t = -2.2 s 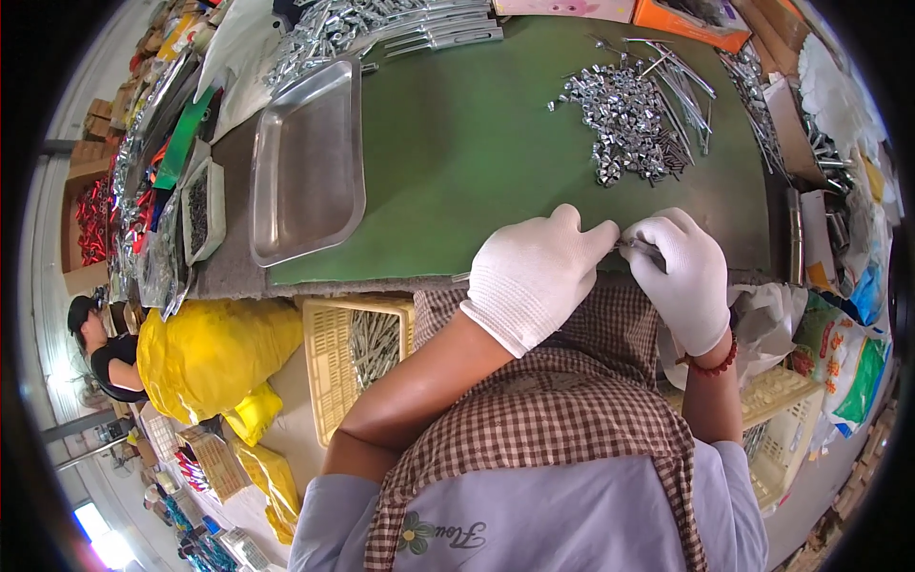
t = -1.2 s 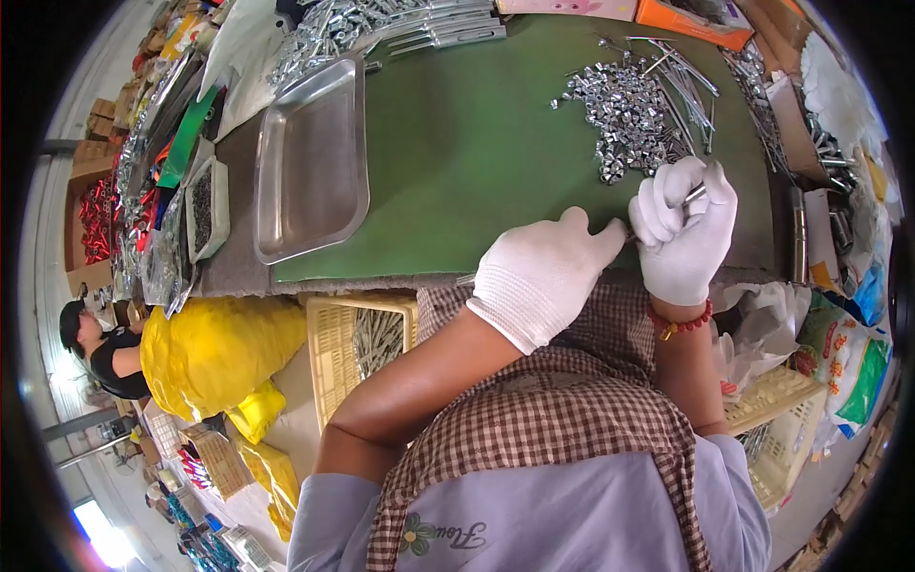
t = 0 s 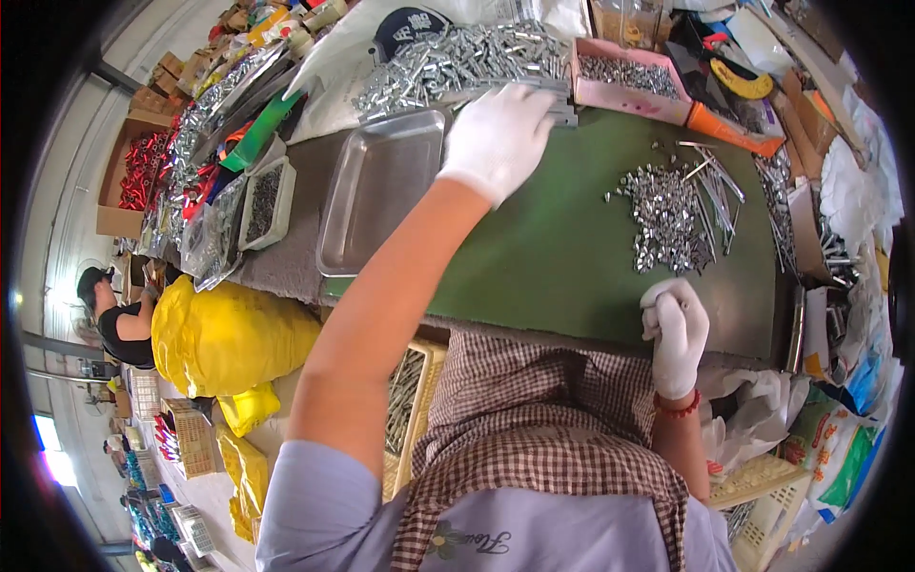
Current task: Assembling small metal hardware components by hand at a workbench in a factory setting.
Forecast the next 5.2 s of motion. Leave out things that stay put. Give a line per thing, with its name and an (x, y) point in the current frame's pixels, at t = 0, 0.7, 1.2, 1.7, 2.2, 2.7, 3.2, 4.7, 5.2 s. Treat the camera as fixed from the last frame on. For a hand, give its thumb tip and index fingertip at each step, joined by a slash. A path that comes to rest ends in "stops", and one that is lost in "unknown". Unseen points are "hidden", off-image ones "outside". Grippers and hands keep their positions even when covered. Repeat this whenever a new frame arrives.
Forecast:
silver tube with thin rod: (533, 141) (531, 153) (533, 227) (535, 257) (578, 310) (584, 319) (585, 318) (583, 330) (580, 330)
silver tube with thin rod: (531, 130) (528, 142) (531, 211) stops
short metal rod tool: hidden hidden hidden (662, 303) (664, 310) (680, 319) (680, 318) (687, 272) (672, 329)
left hand: (542, 123)/(539, 106) (561, 109)/(546, 107) (572, 173)/(559, 164) (559, 267)/(553, 249) (597, 327)/(607, 300) (599, 326)/(629, 306) (607, 325)/(630, 307) (608, 332)/(622, 321) (610, 333)/(620, 321)
right hand: (663, 294)/(646, 303) (656, 307)/(641, 314) (646, 295)/(637, 303) (646, 298)/(634, 301) (653, 307)/(628, 300) (658, 321)/(654, 320) (658, 324)/(659, 312) (672, 270)/(691, 258) (652, 328)/(656, 317)

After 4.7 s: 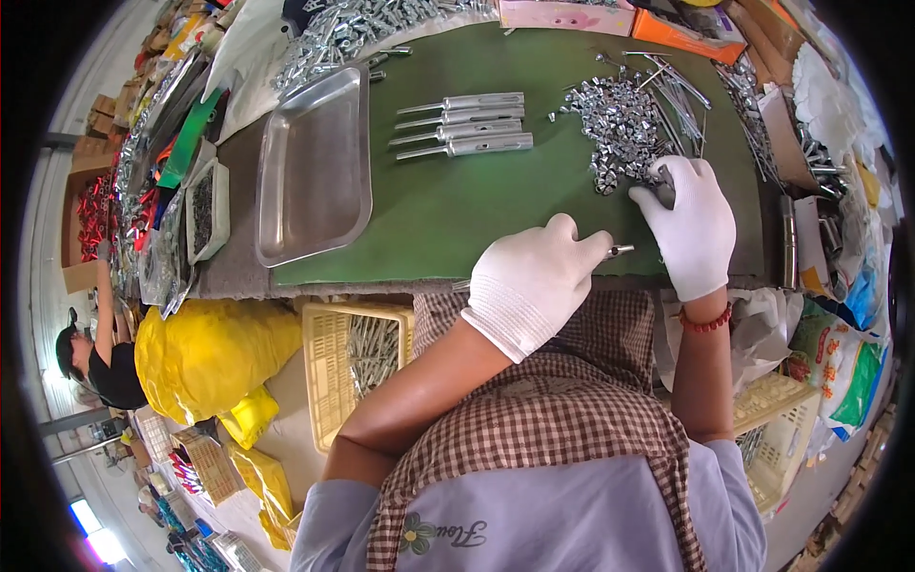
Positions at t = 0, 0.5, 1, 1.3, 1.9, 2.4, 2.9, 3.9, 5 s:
silver tube with thin rod: (550, 266) (547, 266) (548, 267) (548, 269) (541, 271) (383, 337) hidden hidden hidden
silver tube with thin rod: (470, 146) (470, 146) (470, 146) (470, 146) (470, 146) (470, 146) (467, 148) (541, 247) (544, 261)
short metal rod tool: (659, 186) (652, 251) (634, 258) (647, 243) (667, 239) (681, 197) (657, 235) (648, 239) (668, 172)
left hand: (580, 264)/(593, 249) (582, 264)/(591, 249) (580, 267)/(596, 246) (583, 269)/(600, 242) (587, 267)/(582, 253) (417, 332)/(402, 315) (495, 163)/(486, 142) (572, 260)/(585, 226) (574, 259)/(587, 245)
right hand: (641, 186)/(661, 170) (629, 252)/(632, 240) (624, 257)/(633, 251) (628, 252)/(639, 233) (694, 199)/(645, 246) (668, 193)/(648, 183) (668, 191)/(629, 183) (632, 240)/(623, 242) (661, 173)/(668, 166)

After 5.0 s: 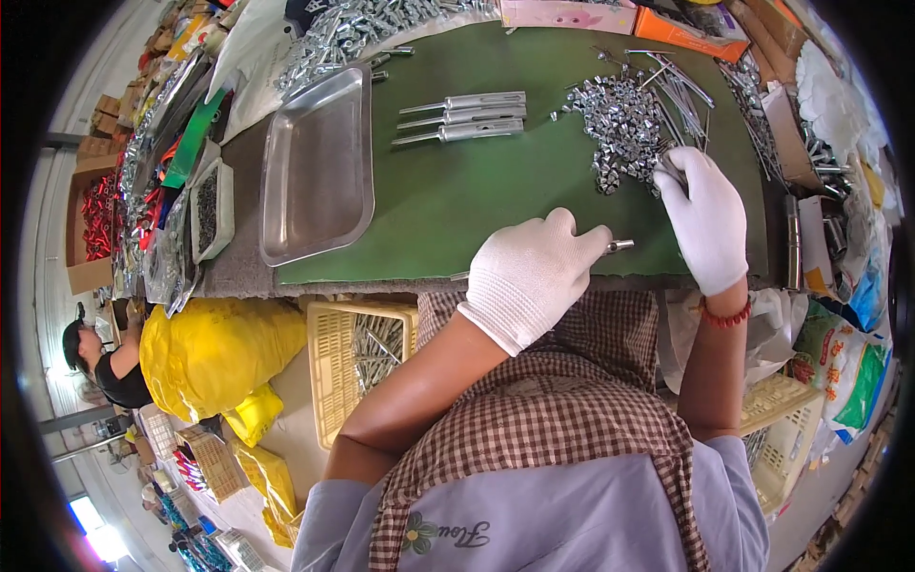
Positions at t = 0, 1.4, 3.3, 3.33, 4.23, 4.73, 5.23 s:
silver tube with thin rod: (548, 260) (547, 258) (546, 262) (546, 263) (543, 264) (518, 263) hidden
short metal rod tool: (672, 172) (684, 213) (641, 250) (641, 251) (667, 228) (727, 215) (723, 214)
left hand: (577, 259)/(590, 244) (577, 255)/(591, 242) (579, 262)/(599, 236) (580, 263)/(600, 235) (586, 265)/(593, 243) (565, 262)/(555, 249) (372, 360)/(359, 348)
right hand: (665, 173)/(673, 166) (666, 213)/(678, 212) (626, 250)/(637, 247) (627, 249)/(638, 245) (692, 183)/(650, 231) (740, 193)/(706, 217) (691, 188)/(678, 178)

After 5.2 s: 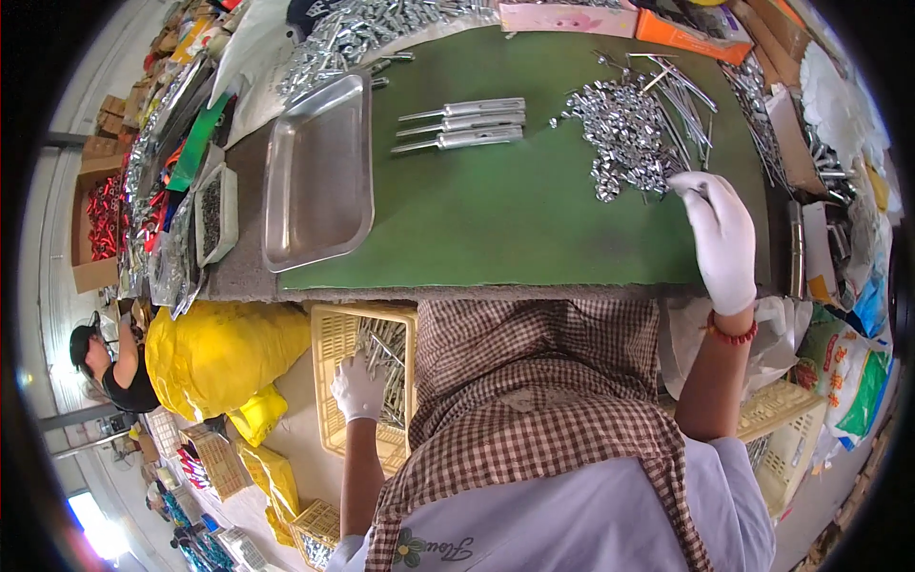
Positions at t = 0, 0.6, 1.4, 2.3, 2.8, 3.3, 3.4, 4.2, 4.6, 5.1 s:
silver tube with thin rod: (462, 139) (465, 141) (540, 260) (543, 270) (543, 272) (546, 271) (545, 270) (541, 273) (543, 270) (558, 274)
short metal rod tool: (726, 223) (723, 221) (644, 247) (660, 155) (623, 263) (668, 189) (668, 187) (635, 261) (695, 224) (679, 256)
left hand: (376, 361)/(363, 349) (496, 149)/(488, 134) (568, 270)/(589, 242) (576, 266)/(590, 254) (580, 268)/(592, 251) (580, 267)/(592, 254) (580, 268)/(591, 254) (580, 272)/(595, 249) (585, 271)/(598, 248) (595, 270)/(589, 262)
right hand: (694, 196)/(681, 185) (709, 221)/(698, 205) (627, 256)/(624, 257) (656, 164)/(653, 142) (623, 264)/(625, 252) (663, 190)/(670, 184) (662, 193)/(670, 188) (624, 261)/(638, 257) (704, 198)/(668, 233) (708, 207)/(662, 247)

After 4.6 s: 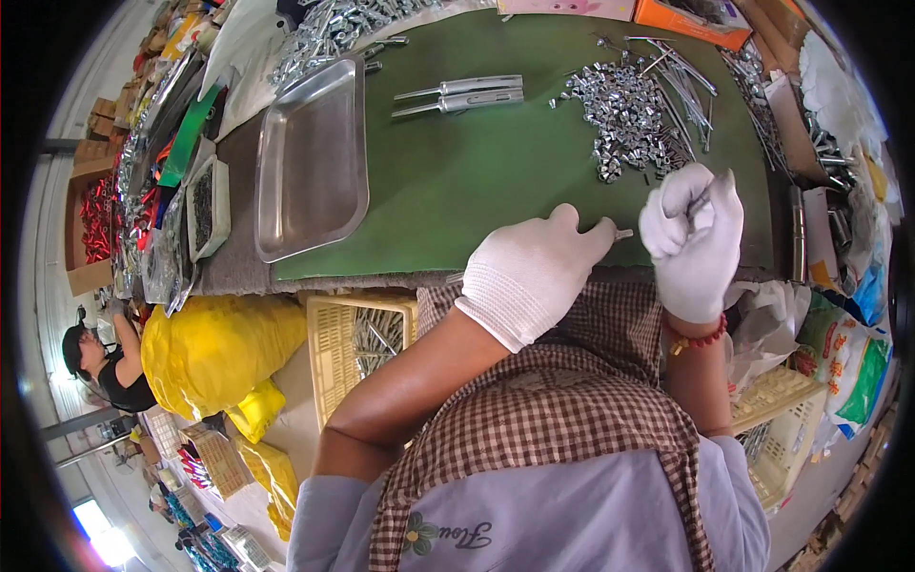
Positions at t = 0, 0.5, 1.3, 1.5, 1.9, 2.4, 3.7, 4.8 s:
silver tube with thin rod: (462, 102) (462, 102) (462, 102) (463, 101) (490, 114) (543, 225) (542, 248) (542, 252)
short metal rod tool: (699, 203) (683, 236) (661, 184) (656, 189) (665, 195) (661, 209) (635, 161) (673, 169)
left hand: (586, 254)/(599, 230) (596, 253)/(589, 245) (455, 177)/(453, 154) (492, 107)/(485, 88) (531, 128)/(526, 111) (586, 237)/(592, 192) (576, 250)/(591, 231) (579, 246)/(588, 234)
right hand: (707, 177)/(671, 213) (711, 187)/(665, 227) (643, 186)/(621, 178) (636, 194)/(611, 187) (657, 188)/(626, 165) (649, 209)/(630, 209) (637, 165)/(636, 149) (659, 175)/(672, 165)

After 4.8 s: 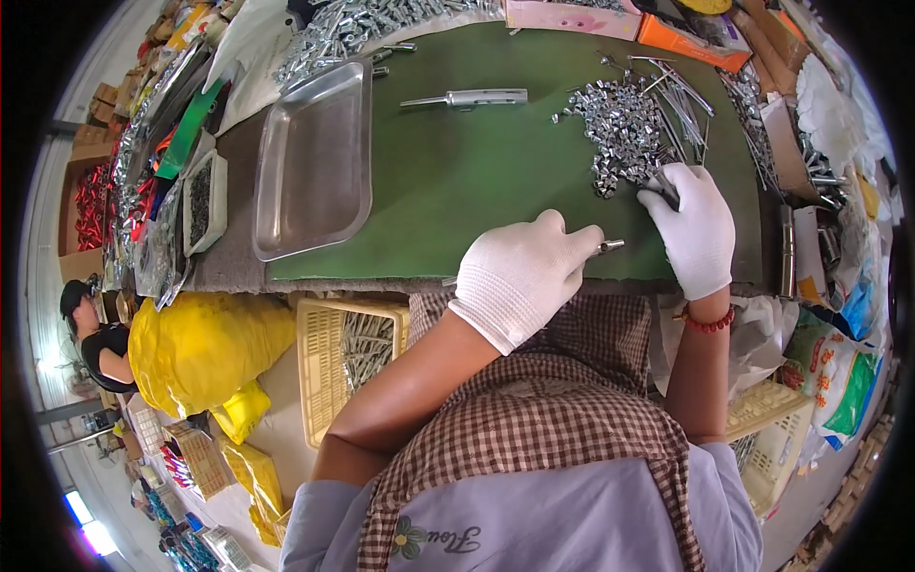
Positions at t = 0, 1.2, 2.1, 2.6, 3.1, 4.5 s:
silver tube with thin rod: (538, 263) (533, 264) (532, 267) (553, 266) (497, 288) hidden
silver tube with thin rod: (467, 97) (467, 97) (467, 97) (467, 97) (467, 97) (479, 158)
short metal rod tool: (666, 186) (626, 254) (650, 223) (668, 215) (689, 211) (597, 94)
left hand: (573, 258)/(582, 247) (571, 259)/(577, 249) (581, 262)/(584, 245) (585, 265)/(578, 257) (557, 275)/(538, 265) (514, 166)/(504, 149)
right hand: (652, 192)/(666, 182) (613, 250)/(623, 243) (676, 183)/(631, 225) (690, 182)/(652, 223) (715, 184)/(680, 219) (577, 99)/(550, 95)

